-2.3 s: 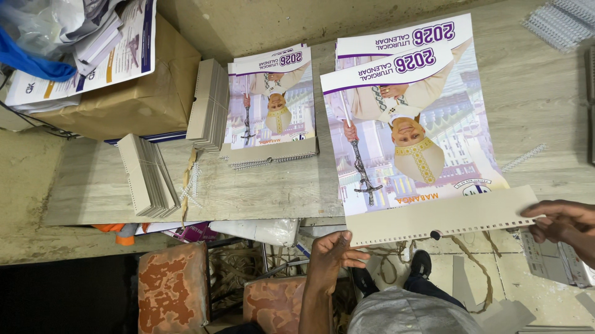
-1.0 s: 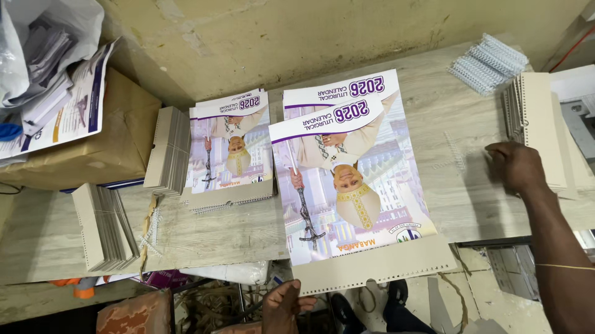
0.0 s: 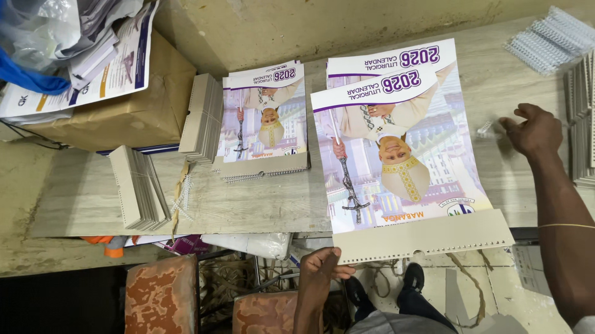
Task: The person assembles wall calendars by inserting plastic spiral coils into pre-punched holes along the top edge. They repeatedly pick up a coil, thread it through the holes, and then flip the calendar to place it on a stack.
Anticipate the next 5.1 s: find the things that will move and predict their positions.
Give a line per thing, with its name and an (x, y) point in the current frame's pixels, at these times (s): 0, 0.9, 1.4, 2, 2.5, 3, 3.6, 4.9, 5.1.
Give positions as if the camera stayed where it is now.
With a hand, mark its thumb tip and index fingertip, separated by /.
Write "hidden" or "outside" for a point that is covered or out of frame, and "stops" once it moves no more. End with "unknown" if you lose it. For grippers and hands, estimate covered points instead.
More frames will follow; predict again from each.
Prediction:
punched cardboard strip: (421, 238) (419, 238) (425, 234) (422, 235) (419, 239) (421, 238) (413, 237) stops
white binding coil: (490, 127) (550, 117) (397, 269) (372, 263) (375, 257) (375, 256) (366, 253) stops
left hand: (339, 256)/(346, 254) (337, 254)/(345, 254) (342, 252)/(349, 255) (351, 266)/(354, 255) (347, 261)/(350, 256) (350, 258)/(349, 257) (364, 257)/(376, 261) (401, 250)/(414, 259) (402, 250)/(413, 260)
right hand: (503, 116)/(517, 105) (531, 147)/(532, 146) (379, 274)/(386, 294) (359, 267)/(379, 270) (376, 261)/(369, 267) (401, 252)/(398, 265) (549, 197)/(539, 204) (446, 273)/(429, 269) (437, 267)/(425, 265)

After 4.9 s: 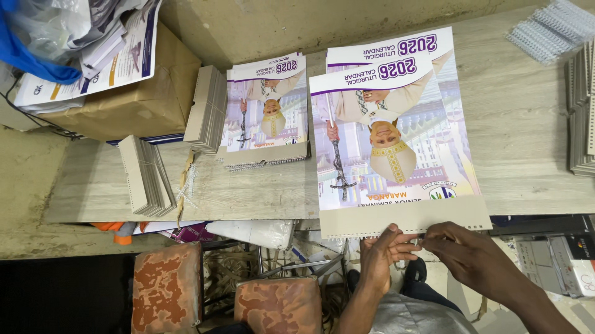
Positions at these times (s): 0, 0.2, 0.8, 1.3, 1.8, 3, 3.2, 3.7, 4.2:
2026 liturgical calendar: (389, 144) (388, 143) (387, 138) (389, 141) (384, 141) (382, 139) (382, 141) (341, 147) (245, 98)
punched cardboard strip: (404, 217) (403, 217) (401, 212) (404, 212) (399, 209) (390, 208) (393, 209) (341, 227) (246, 144)
white binding coil: (359, 236) (359, 235) (358, 231) (359, 230) (356, 227) (349, 225) (351, 225) (305, 239) (225, 153)
white binding coil: (430, 240) (434, 235) (436, 229) (446, 225) (442, 219) (433, 218) (436, 218) (376, 243) (273, 150)
left hand: (396, 231)/(409, 241) (397, 231)/(408, 242) (412, 236)/(413, 239) (412, 233)/(409, 239) (411, 228)/(415, 236) (408, 226)/(408, 231) (406, 224)/(409, 233) (292, 236)/(280, 242) (219, 146)/(219, 149)
right hand: (440, 253)/(422, 248) (431, 246)/(418, 243) (430, 247)/(414, 238) (430, 238)/(437, 242) (443, 223)/(435, 232) (456, 215)/(453, 226) (450, 218)/(435, 226) (383, 242)/(370, 270) (269, 144)/(271, 150)

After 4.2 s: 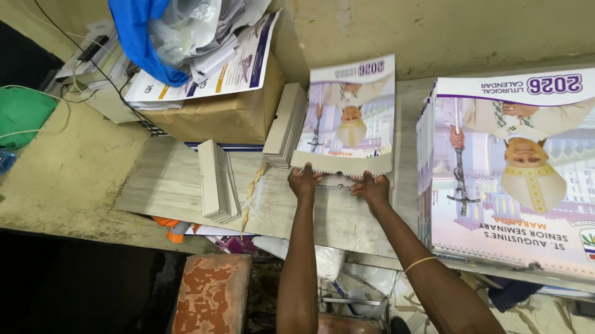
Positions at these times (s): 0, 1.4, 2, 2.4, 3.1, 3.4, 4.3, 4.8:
2026 liturgical calendar: (521, 162) (521, 162) (518, 150) (520, 156) (519, 151) (518, 159) (544, 108) (530, 146)
left hand: (309, 163)/(305, 166) (490, 256)/(480, 253) (493, 237)/(494, 233) (497, 257)/(496, 237) (466, 217)/(475, 211) (477, 227)/(481, 224) (482, 170)/(475, 168) (461, 262)/(454, 277)
right hand: (365, 169)/(364, 176) (485, 323)/(469, 313) (508, 244)/(499, 236) (504, 244)/(530, 276) outside/(586, 198) outside outside outside

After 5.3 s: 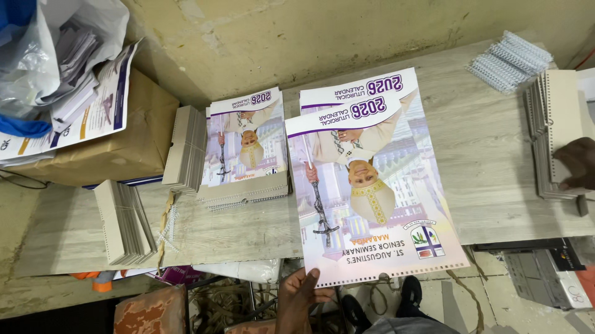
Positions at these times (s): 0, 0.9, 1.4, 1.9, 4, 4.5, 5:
punched cardboard strip: (568, 121) (470, 203) (420, 245) (406, 255) hidden (391, 275) (396, 261)
bunch of white binding coils: hidden hidden hidden hidden (479, 80) (455, 105) (485, 87)
left hand: (318, 274)/(327, 272) (324, 271)/(329, 272) (323, 274)/(326, 283) (311, 280)/(320, 289) unknown

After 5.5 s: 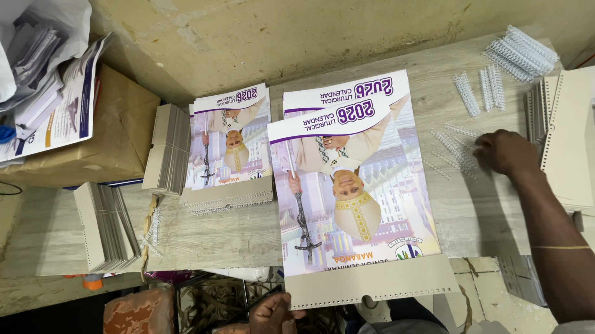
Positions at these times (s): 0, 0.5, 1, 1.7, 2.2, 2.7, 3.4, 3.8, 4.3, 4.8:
2026 liturgical calendar: (351, 195) (342, 199) (331, 214) (325, 221) (326, 218) (332, 213) (332, 215) (338, 210) (338, 206) (331, 210)
punched cardboard strip: (370, 284) (365, 280) (370, 282) (364, 285) (363, 277) (368, 275) (368, 281) (371, 284) (358, 284) (354, 287)
white binding coil: hidden hidden (328, 313) (324, 311) (325, 301) (331, 294) (331, 296) (329, 299) (316, 295) (313, 301)
left hand: (287, 300)/(293, 298) (291, 296)/(297, 291) (293, 297)/(303, 294) (293, 296)/(303, 294) (303, 306)/(306, 294) (304, 301)/(305, 297) (308, 302)/(302, 288) (335, 302)/(343, 309) (318, 298)/(326, 300) (353, 293)/(369, 307)
right hand: (478, 152)/(481, 155) (468, 266)/(442, 297) (309, 320)/(312, 317) (312, 315)/(311, 306) (313, 309)/(319, 300) (336, 301)/(330, 303) (351, 291)/(356, 305) outside (427, 168)/(428, 173) outside/(362, 326)

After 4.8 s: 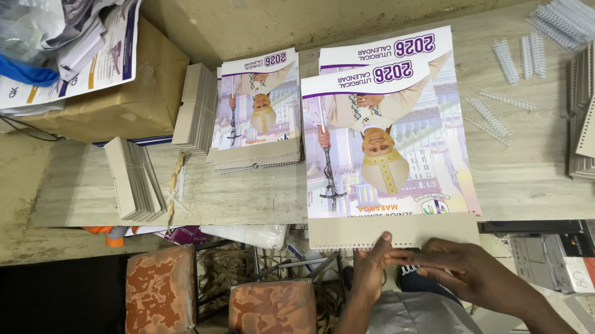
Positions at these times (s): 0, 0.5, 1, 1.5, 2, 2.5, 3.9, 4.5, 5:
2026 liturgical calendar: (379, 150) (383, 150) (385, 149) (377, 146) (378, 147) (382, 156) (257, 106) stops
punched cardboard strip: (393, 231) (394, 226) (395, 224) (385, 221) (385, 221) (388, 232) (254, 149) stops
white binding coil: (411, 268) (427, 245) (439, 238) (430, 235) (428, 234) (425, 251) hidden hidden hidden
left hand: (390, 239)/(404, 255) (398, 242)/(406, 251) (408, 247)/(387, 268) (402, 243)/(406, 253) (401, 240)/(404, 250) (338, 243)/(346, 252) (287, 167)/(281, 169) (378, 211)/(370, 209) (362, 210)/(361, 215)
right hand: (426, 276)/(403, 264) (426, 258)/(407, 249) (435, 249)/(439, 256) (467, 236)/(461, 237) (459, 231)/(450, 237) (448, 246)/(445, 272) (282, 197)/(286, 193) (366, 263)/(357, 262) (418, 252)/(406, 248)

